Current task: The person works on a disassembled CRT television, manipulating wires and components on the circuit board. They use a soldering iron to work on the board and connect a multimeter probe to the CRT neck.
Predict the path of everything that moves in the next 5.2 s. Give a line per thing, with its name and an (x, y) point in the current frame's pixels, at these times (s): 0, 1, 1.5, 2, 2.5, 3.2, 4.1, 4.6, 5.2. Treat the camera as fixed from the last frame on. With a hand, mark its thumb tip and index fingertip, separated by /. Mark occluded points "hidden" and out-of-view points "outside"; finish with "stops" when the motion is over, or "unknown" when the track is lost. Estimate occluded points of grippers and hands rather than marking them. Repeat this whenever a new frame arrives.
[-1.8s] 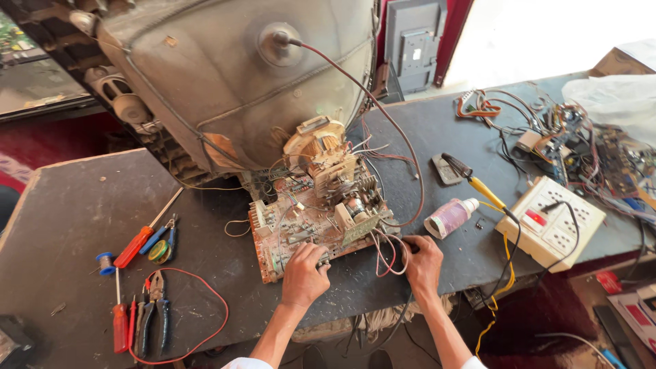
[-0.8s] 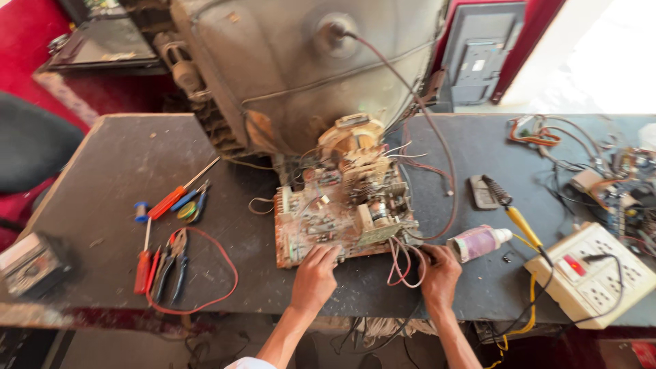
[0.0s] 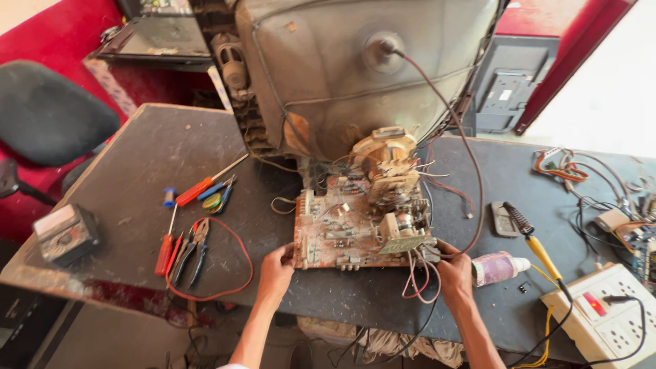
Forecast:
black power cord with plug: (422, 328) (422, 328) (422, 328) (422, 328) (422, 328) (422, 328) (281, 352) (295, 346) (197, 368)
left hand: (294, 257)/(299, 240) (293, 264)/(296, 246) (296, 258)/(298, 242) (293, 271)/(290, 248) (297, 277)/(292, 247) (294, 359)/(298, 349) (198, 344)/(199, 332) (207, 315)/(212, 312) (207, 368)/(215, 360)
right hand: (428, 257)/(428, 236) (424, 240)/(423, 225) (434, 246)/(437, 232) (426, 274)/(442, 254) (433, 267)/(440, 256) (403, 357)/(405, 352) outside unknown

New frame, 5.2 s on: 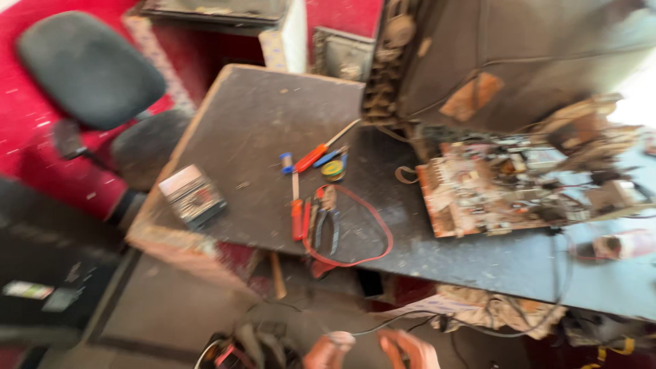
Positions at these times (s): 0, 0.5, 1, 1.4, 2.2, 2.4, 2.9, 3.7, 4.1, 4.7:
CRT main circuit board: (502, 190) (502, 190) (502, 190) (502, 190) (502, 190) (502, 190) (496, 199) (495, 204) (492, 194) (475, 193)
black power cord with plug: (374, 328) (341, 327) outside (340, 344) (497, 279) (476, 255) (437, 239) (430, 245) (427, 250) (468, 295)
thin looped beige wire: (406, 175) (406, 175) (406, 175) (406, 175) (406, 175) (406, 175) (404, 137) (417, 135) (409, 153) (403, 160)
left hand: (347, 331)/(350, 324) (344, 353)/(351, 347) (272, 317)/(284, 306) outside/(347, 365) (412, 195)/(409, 172) (415, 179)/(408, 154) (396, 125)/(394, 126) (387, 126)/(399, 123) (390, 139)/(389, 137) (448, 268)/(467, 252)
right hand: (383, 336)/(383, 330) (347, 348)/(339, 310) outside/(372, 358) (316, 337)/(322, 286) (490, 237)/(468, 230) (457, 206)/(454, 203) (432, 192)/(441, 189) (430, 193)/(438, 194) (431, 191)/(451, 181) (490, 248)/(483, 238)

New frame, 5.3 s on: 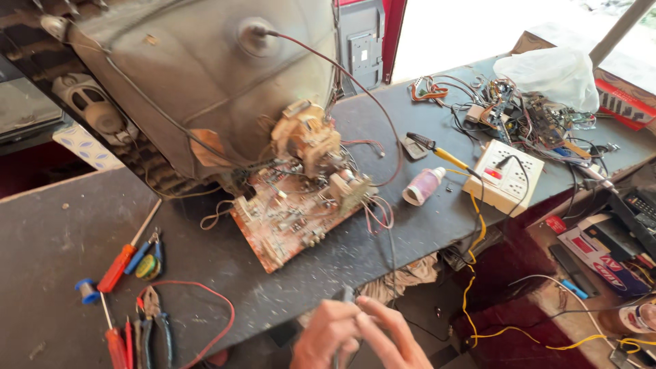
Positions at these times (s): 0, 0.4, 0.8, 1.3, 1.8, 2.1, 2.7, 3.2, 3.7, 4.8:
black power cord with plug: (345, 304) (434, 335) (492, 314) (491, 209) (474, 200) (515, 193) (525, 189) (566, 174) (542, 189) (540, 189)
left hand: (355, 335)/(357, 330) outside (414, 359)/(412, 329) (376, 341)/(378, 331) (445, 322)/(445, 319) (445, 328)/(447, 325) (454, 340)/(457, 334) (446, 342)/(448, 337) (461, 341)/(461, 334) (476, 321)/(475, 315)
right hand: (365, 353)/(361, 319) (418, 331)/(425, 318) (484, 286)/(493, 283) (493, 184)/(488, 172) (482, 190)/(476, 174) (512, 184)/(507, 166) (516, 173)/(518, 166) (548, 164)/(545, 155) (523, 180)/(513, 174) (516, 180)/(508, 174)

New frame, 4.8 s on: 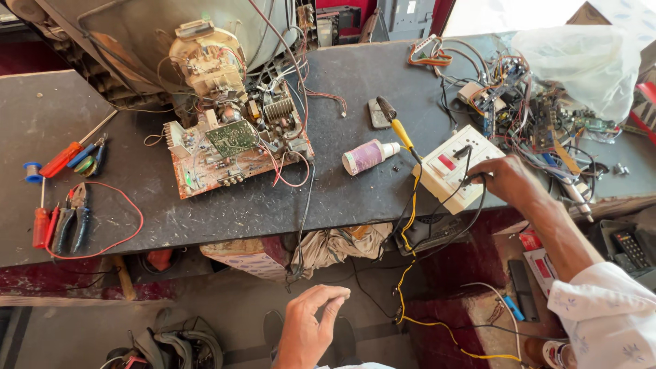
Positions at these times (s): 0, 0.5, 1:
left hand: (341, 298)/(344, 292) (344, 294)/(348, 288) (331, 313)/(334, 307)
right hand: (461, 174)/(455, 164) (470, 174)/(456, 162) (428, 190)/(431, 157)

